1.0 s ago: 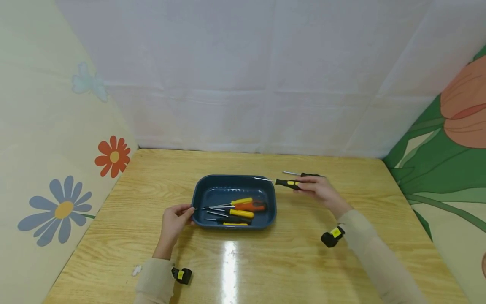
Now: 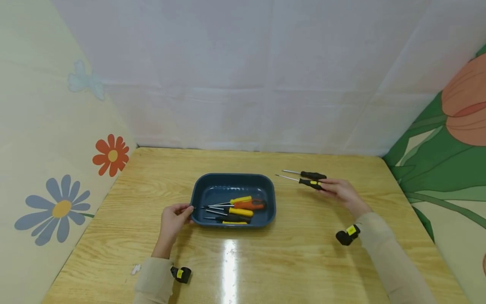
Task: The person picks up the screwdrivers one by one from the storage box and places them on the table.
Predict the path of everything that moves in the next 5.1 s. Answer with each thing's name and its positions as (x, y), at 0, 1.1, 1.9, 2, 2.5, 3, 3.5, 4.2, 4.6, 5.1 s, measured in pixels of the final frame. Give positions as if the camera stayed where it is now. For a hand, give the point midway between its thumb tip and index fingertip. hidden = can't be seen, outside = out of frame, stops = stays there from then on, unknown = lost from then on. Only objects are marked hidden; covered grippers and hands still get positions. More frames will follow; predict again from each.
right hand: (325, 184) (325, 186) (327, 186) (327, 186) (329, 184) (328, 180) (315, 177) (303, 175) (295, 174) (282, 174)

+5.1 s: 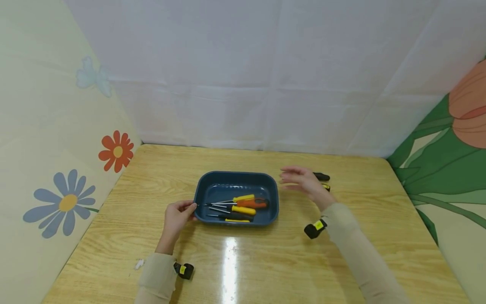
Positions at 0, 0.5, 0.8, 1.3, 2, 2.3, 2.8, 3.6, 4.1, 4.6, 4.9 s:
right hand: (285, 173) (271, 176) (266, 177) (258, 183) (250, 191) (249, 194) (249, 199) (249, 200) (249, 200) (247, 193) (244, 193)

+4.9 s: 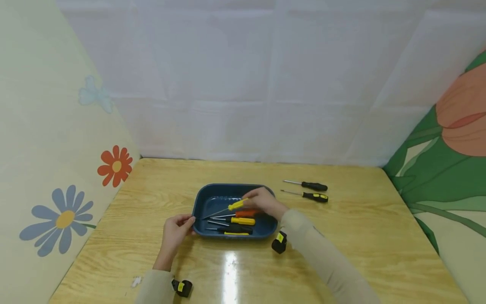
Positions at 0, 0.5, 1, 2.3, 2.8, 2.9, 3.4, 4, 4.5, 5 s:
long yellow-handled screwdriver: (230, 208) (230, 208) (230, 210) (245, 204) (251, 203) (254, 202) (263, 203) (272, 202) (281, 205) (296, 206)
right hand: (244, 204) (241, 205) (241, 207) (259, 202) (267, 200) (269, 200) (280, 199) (287, 201) (299, 204) (312, 206)

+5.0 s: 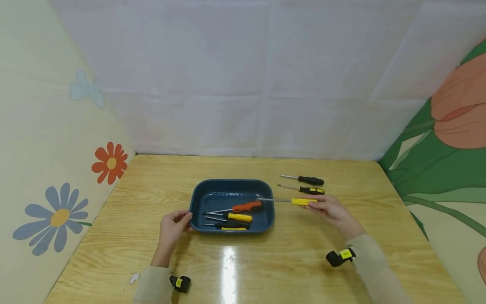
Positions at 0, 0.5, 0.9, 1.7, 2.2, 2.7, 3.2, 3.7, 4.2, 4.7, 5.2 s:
long yellow-handled screwdriver: (292, 201) (303, 202) stops
right hand: (309, 201) (320, 203) (324, 203) (324, 202) (320, 201) (321, 201) (321, 202) (324, 204) stops

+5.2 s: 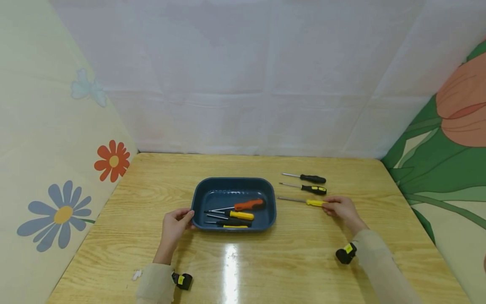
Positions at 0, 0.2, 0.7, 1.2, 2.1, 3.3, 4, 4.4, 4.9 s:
right hand: (328, 203) (328, 203) (333, 200) (340, 199) (328, 191) (311, 186) (300, 185) (291, 188) (282, 190)

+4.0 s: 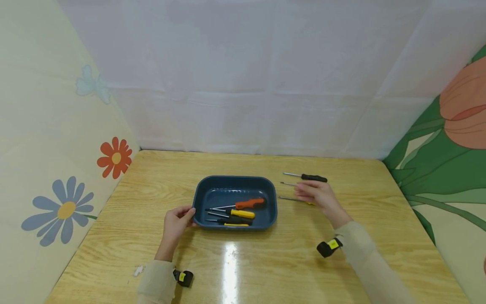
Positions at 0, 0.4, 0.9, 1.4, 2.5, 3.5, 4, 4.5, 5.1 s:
right hand: (301, 184) (292, 187) (283, 189) (273, 193) (252, 204) (242, 215) (241, 217) (239, 219) (237, 223)

